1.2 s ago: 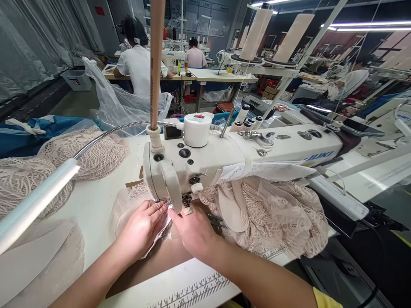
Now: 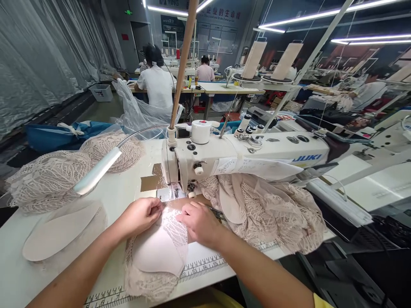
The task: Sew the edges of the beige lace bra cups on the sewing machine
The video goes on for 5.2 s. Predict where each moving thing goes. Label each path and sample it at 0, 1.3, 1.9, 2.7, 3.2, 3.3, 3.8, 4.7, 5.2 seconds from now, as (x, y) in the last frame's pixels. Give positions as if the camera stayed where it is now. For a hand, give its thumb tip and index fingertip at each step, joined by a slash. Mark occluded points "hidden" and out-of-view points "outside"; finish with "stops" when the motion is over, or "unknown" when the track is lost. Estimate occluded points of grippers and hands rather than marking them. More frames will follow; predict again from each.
beige lace bra cup: (158, 250) (157, 230) (156, 226) (157, 224) (155, 223) (155, 223) (153, 223) (150, 212) (147, 201)
left hand: (157, 206)/(160, 206) (164, 209)/(176, 197) (169, 220)/(168, 228) (169, 224)/(173, 225) (167, 229)/(180, 222) (167, 229)/(181, 222) (166, 228)/(181, 217) (160, 211)/(176, 202) (166, 207)/(177, 204)
right hand: (187, 220)/(183, 223) (188, 212)/(181, 208) (197, 216)/(189, 216) (198, 237)/(185, 234) (198, 237)/(184, 232) (198, 235)/(185, 231) (198, 230)/(188, 228) (189, 221)/(186, 223) (188, 213)/(180, 210)

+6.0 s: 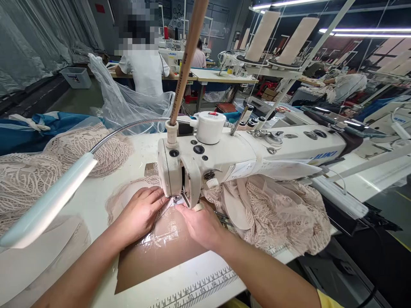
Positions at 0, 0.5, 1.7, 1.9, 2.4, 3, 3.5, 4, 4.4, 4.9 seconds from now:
beige lace bra cup: (136, 205) (153, 242) (150, 234) (150, 234) (150, 224) (150, 218) (150, 215) (149, 212) stops
left hand: (158, 206)/(170, 201) (167, 220)/(172, 215) (168, 226)/(177, 220) (168, 226)/(176, 217) (165, 218)/(174, 212) (167, 220)/(177, 215) (166, 218)/(177, 212) (164, 214)/(174, 208) (167, 221)/(174, 212) (170, 221)/(176, 214)
right hand: (187, 213)/(176, 208) (188, 212)/(179, 211) (187, 220)/(177, 216) (187, 220)/(179, 217) (186, 214)/(177, 209) (187, 222)/(180, 222) (188, 216)/(178, 210) (189, 217)/(177, 208) (187, 213)/(178, 208) (188, 216)/(178, 211)

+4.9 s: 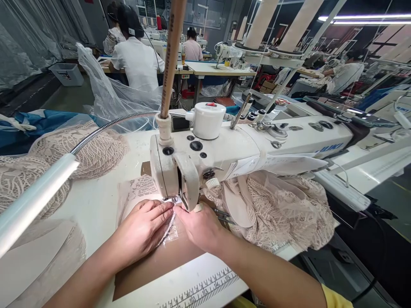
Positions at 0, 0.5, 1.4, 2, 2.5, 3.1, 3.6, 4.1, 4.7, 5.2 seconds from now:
beige lace bra cup: (145, 214) (142, 214) (140, 214) (137, 216) (137, 215) (134, 213) (132, 210) (125, 201) (112, 199) (112, 199)
beige lace bra cup: (36, 261) (36, 261) (36, 261) (36, 261) (36, 261) (36, 261) (36, 261) (36, 261) (18, 275) outside
left hand: (168, 222)/(175, 215) (167, 223)/(170, 221) (171, 219)/(173, 216) (168, 225)/(172, 225) (168, 222)/(175, 215) (167, 226)/(176, 220) (165, 214)/(167, 217) (154, 201)/(158, 200) (77, 218)/(71, 206) outside
right hand: (187, 216)/(177, 210) (190, 222)/(178, 220) (187, 212)/(178, 208) (188, 223)/(178, 221) (189, 225)/(180, 225) (188, 221)/(177, 216) (187, 216)/(176, 209) (186, 214)/(174, 209) (186, 214)/(174, 211) (186, 215)/(174, 213)

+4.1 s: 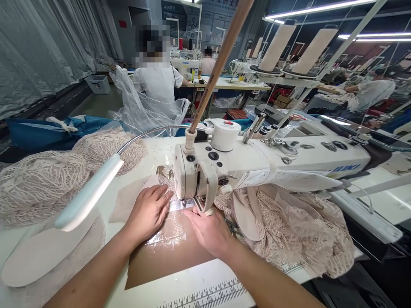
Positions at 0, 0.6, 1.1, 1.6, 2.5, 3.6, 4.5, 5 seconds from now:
beige lace bra cup: (143, 198) (131, 194) stops
beige lace bra cup: (51, 251) (47, 255) outside (169, 259) (172, 257) (157, 241) (154, 235) (154, 235)
left hand: (167, 202)/(170, 202) (105, 208)/(99, 197) outside/(68, 295) (167, 213)/(171, 201) (181, 232)/(183, 217) (180, 228)/(185, 221) (171, 223)/(183, 218) (173, 223)/(185, 217)
right hand: (195, 219)/(184, 212) (196, 218)/(184, 214) (195, 219)/(184, 215) (189, 242)/(198, 251) (189, 227)/(186, 216) (198, 222)/(190, 223) (197, 223)/(185, 215) (197, 225)/(187, 219)

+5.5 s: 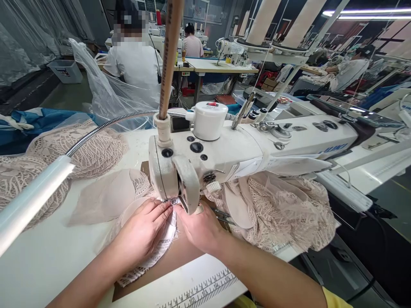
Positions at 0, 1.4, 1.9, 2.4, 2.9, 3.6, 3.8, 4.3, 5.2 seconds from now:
beige lace bra cup: (144, 236) (144, 217) (145, 219) (145, 221) (145, 219) stops
left hand: (164, 221)/(174, 213) (163, 223)/(171, 213) (154, 240)/(148, 247) (152, 236)/(155, 243) unknown
right hand: (185, 213)/(176, 206) (187, 212)/(176, 208) (185, 226)/(173, 227) (186, 228)/(172, 229) (188, 224)/(177, 222) (188, 220)/(175, 214) (186, 217)/(174, 207) (189, 230)/(176, 229) (184, 239)/(178, 236)

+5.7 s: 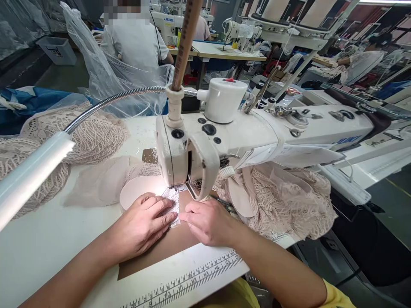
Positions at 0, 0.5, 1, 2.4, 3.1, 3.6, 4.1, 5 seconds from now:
beige lace bra cup: (148, 204) (148, 203) (148, 201) (141, 186) (141, 210) (141, 210) (139, 208) (136, 201)
left hand: (165, 223)/(180, 218) (167, 222)/(180, 214) (167, 210)/(177, 200) (159, 200)/(172, 196) (165, 221)/(169, 209) (173, 217)/(179, 203) (173, 217)/(178, 201) (170, 208)/(171, 208)
right hand: (192, 222)/(181, 220) (190, 224)/(182, 221) (191, 223)/(186, 223) (192, 205)/(178, 194) (195, 201)/(185, 198) (189, 213)/(184, 212) (190, 219)/(185, 218) (190, 215)/(182, 212)

